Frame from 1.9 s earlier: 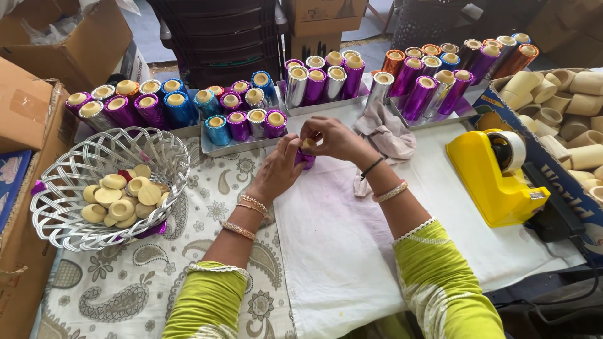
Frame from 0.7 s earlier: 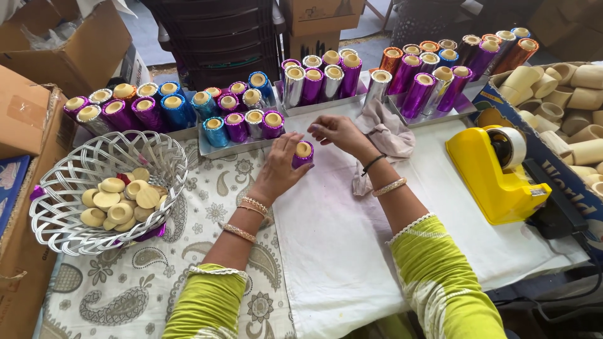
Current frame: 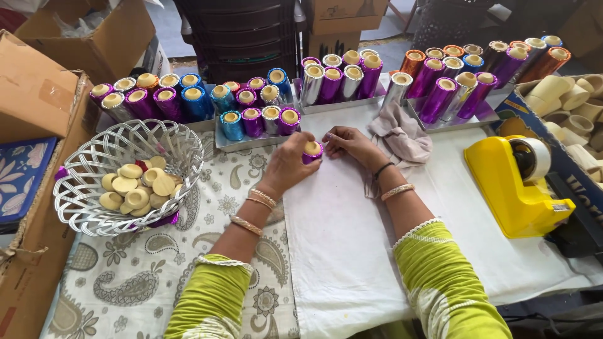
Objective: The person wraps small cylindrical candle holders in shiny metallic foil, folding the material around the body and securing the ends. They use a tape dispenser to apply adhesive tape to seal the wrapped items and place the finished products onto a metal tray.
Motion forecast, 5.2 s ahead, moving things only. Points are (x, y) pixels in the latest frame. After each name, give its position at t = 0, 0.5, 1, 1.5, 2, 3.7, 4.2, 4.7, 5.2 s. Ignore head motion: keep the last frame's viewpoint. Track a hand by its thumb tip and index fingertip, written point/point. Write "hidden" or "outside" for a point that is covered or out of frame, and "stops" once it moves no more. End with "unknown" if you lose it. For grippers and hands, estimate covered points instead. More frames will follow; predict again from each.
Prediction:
purple foil-wrapped candle holder: (312, 153) (246, 121) (250, 123) (282, 156) (313, 158) (324, 151) stops
rectangular metal tray with pink writing: hidden hidden hidden outside outside hidden hidden (104, 178) (297, 189)
left hand: (317, 158)/(310, 138) (260, 127)/(243, 109) (263, 129)/(247, 109) (294, 159)/(272, 132) (155, 168)/(147, 166) unknown
right hand: (329, 135)/(323, 141) (327, 137)/(325, 143) (332, 139)/(329, 143) (310, 167)/(297, 143) (320, 171)/(309, 145) (327, 170)/(321, 141) (327, 171)/(321, 142) (329, 172)/(323, 138) (380, 110)/(388, 117)

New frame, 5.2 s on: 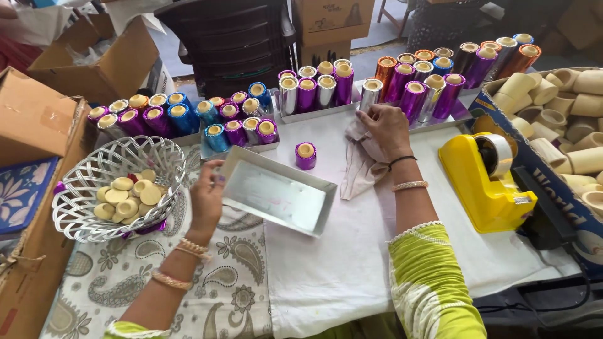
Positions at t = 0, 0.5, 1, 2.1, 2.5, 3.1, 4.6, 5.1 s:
purple foil-wrapped candle holder: (305, 155) (304, 155) (269, 162) (238, 171) stops
purple foil-wrapped candle holder: (267, 132) (267, 132) (267, 132) (271, 130) (269, 153) (267, 166) (262, 171) (262, 171)
rectangular metal tray with pink writing: (277, 191) (274, 189) (268, 179) (282, 177) stops
left hand: (222, 175)/(223, 163) (224, 184)/(217, 168) (220, 181)/(212, 168) (274, 140)/(268, 117) (272, 157)/(267, 138) (274, 178)/(272, 153) (215, 135)/(207, 122) (224, 136)/(203, 111)
right hand: (357, 113)/(366, 119) (301, 160)/(305, 142) (268, 165)/(275, 148) (301, 152)/(307, 141) (300, 156)/(303, 152) (297, 151)/(301, 150) (322, 127)/(314, 141) (318, 131)/(312, 144)

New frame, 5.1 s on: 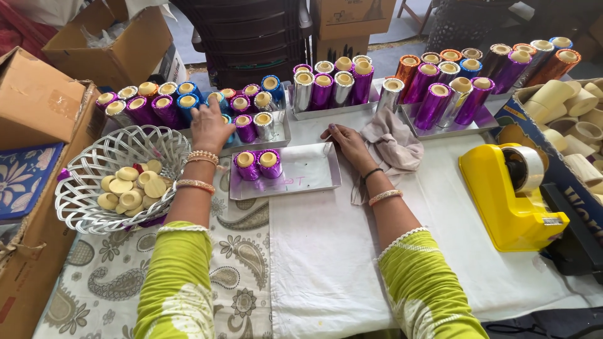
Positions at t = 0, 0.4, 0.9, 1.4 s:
blue foil-wrapped candle holder: (227, 128) (281, 127) (299, 160) (293, 162)
left hand: (233, 127)/(213, 101) (286, 129)/(274, 108) (310, 160)/(292, 143) (307, 155)/(285, 137)

